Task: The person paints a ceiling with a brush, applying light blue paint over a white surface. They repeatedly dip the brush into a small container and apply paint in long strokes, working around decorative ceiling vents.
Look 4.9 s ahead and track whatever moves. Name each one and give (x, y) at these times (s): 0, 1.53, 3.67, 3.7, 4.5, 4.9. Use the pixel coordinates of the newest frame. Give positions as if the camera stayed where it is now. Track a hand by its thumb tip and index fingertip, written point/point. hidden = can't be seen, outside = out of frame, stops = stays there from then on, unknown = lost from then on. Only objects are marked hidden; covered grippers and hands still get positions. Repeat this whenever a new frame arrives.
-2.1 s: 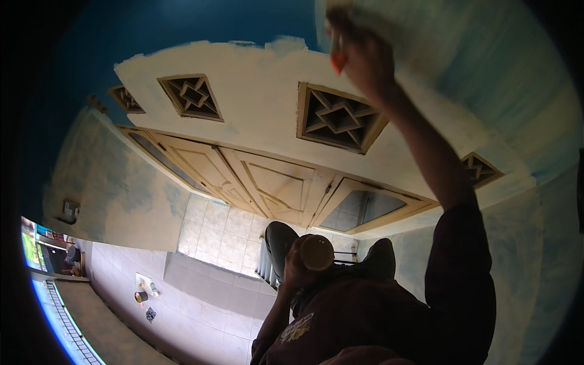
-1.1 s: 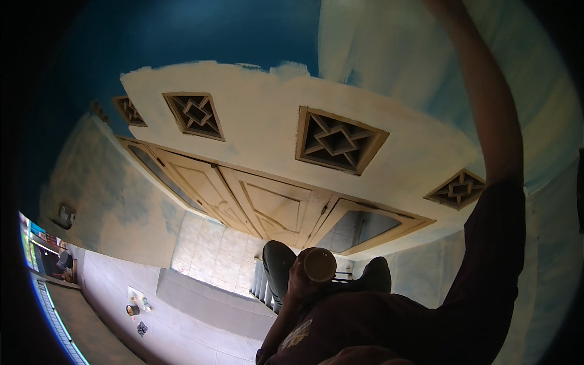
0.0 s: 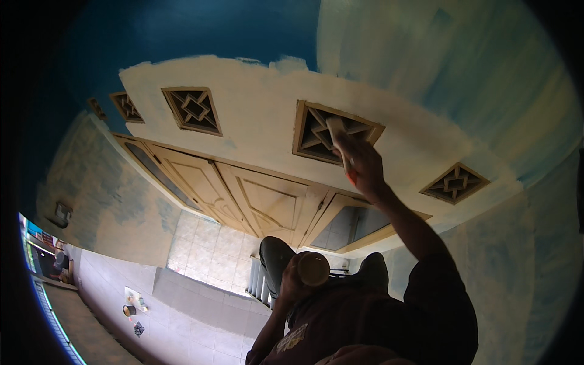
paintbrush with orange-tipped handle: (342, 146) (361, 247) (396, 268) (397, 269) (383, 264) (384, 262)
small round paint cup: (313, 269) (326, 257) (372, 256) (371, 255) (366, 246) (367, 246)
left hand: (325, 278)/(311, 255) (336, 268)/(327, 246) (376, 269)/(375, 246) (373, 268)/(372, 246) (374, 260)/(368, 235) (377, 259)/(370, 234)
right hand: (340, 155)/(338, 136) (366, 245)/(362, 247) (394, 274)/(393, 263) (392, 276)/(391, 265) (385, 273)/(376, 261) (384, 274)/(377, 258)

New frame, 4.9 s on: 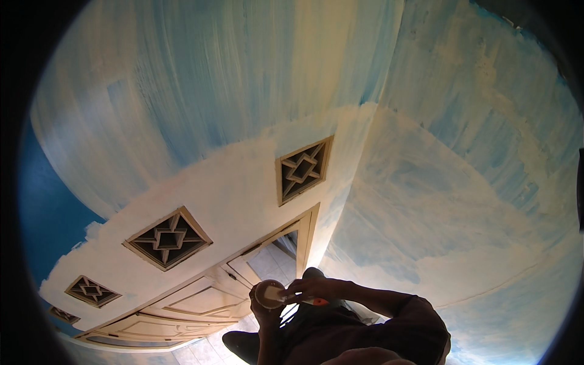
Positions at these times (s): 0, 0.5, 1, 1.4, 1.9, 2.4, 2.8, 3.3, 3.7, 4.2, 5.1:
paintbrush with orange-tipped handle: (294, 297) (296, 300) (296, 296) (298, 301) (302, 294) (301, 298) (308, 296) (318, 249) (356, 183) (423, 20) (400, 28)
small round paint cup: (270, 295) (273, 295) (271, 294) (272, 295) (274, 290) (268, 294) (282, 293) (285, 289) (281, 280) (278, 276) (264, 275)
left hand: (289, 296)/(263, 285) (290, 297)/(269, 286) (290, 297)/(266, 284) (290, 297)/(265, 283) (291, 294)/(267, 281) (284, 295)/(266, 286) (297, 299)/(271, 284) (297, 293)/(274, 281) (299, 285)/(272, 269) (296, 282)/(269, 264) (282, 281)/(254, 265)
right hand: (305, 303)/(283, 300) (304, 305)/(284, 301) (307, 305)/(285, 300) (310, 305)/(289, 301) (311, 296)/(296, 300) (308, 300)/(295, 302) (313, 299)/(302, 297) (328, 248)/(317, 242) (359, 183)/(355, 175) (423, 17)/(420, 12) (401, 29)/(398, 24)

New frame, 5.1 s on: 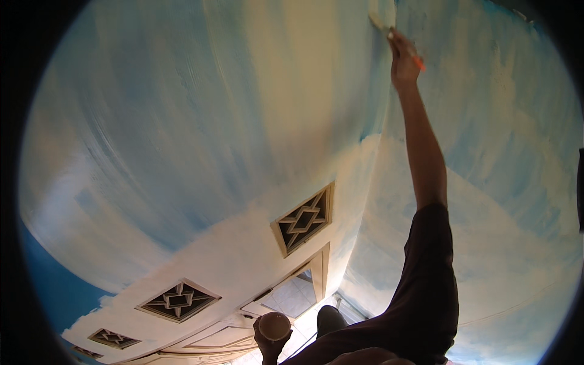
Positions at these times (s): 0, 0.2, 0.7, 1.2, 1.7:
paintbrush with orange-tipped handle: (395, 38) (388, 117) (410, 56) (405, 24) (394, 94)
right hand: (397, 40)/(392, 33) (385, 120)/(384, 110) (411, 59)/(405, 48) (398, 13)/(393, 7) (401, 99)/(396, 89)

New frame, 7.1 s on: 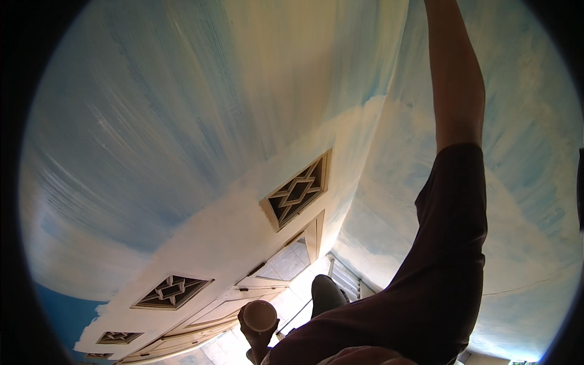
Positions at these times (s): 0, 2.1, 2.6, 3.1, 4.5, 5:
paintbrush with orange-tipped handle: hidden hidden (376, 154) hidden (281, 329) (294, 329)
small round paint cup: (259, 316) hidden hidden hidden (279, 336) (266, 332)
right hand: outside outside (381, 149)/(381, 146) outside (285, 341)/(278, 331) (301, 335)/(297, 331)

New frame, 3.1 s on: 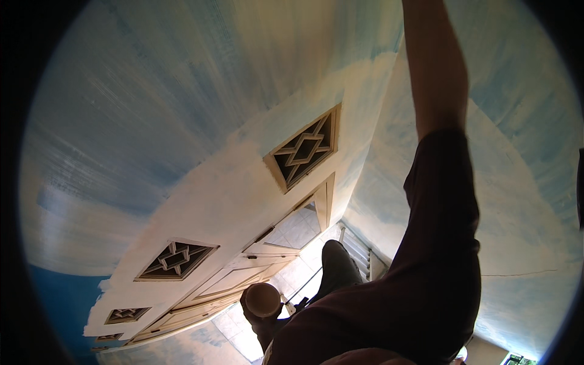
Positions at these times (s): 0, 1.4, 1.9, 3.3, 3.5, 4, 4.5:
paintbrush with orange-tipped handle: hidden (285, 296) (298, 297) (296, 301) (294, 297) (300, 296) (302, 300)
small round paint cup: hidden (283, 305) (269, 300) (268, 288) (266, 289) (268, 287) (272, 288)

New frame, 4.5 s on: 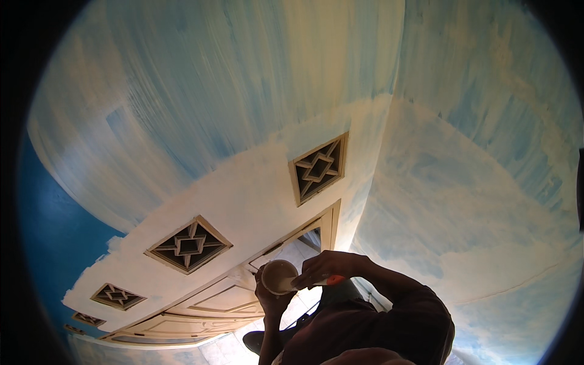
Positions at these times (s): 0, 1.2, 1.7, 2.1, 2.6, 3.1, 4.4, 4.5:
paintbrush with orange-tipped handle: (308, 282) (308, 275) (383, 81) outside outside (383, 113) (401, 86) (402, 69)
small round paint cup: (279, 277) (278, 274) (281, 271) (286, 273) (292, 275) (296, 289) (291, 281) (288, 280)
left hand: (298, 282)/(270, 266) (298, 279)/(268, 263) (301, 278)/(270, 260) (307, 278)/(276, 263) (312, 281)/(282, 266) (317, 295)/(287, 277) (308, 287)/(280, 271) (307, 286)/(279, 269)
right hand: (315, 286)/(297, 283) (315, 280)/(298, 276) (395, 90)/(386, 82) outside outside (390, 112)/(385, 109) (401, 80)/(399, 82) (403, 63)/(401, 66)

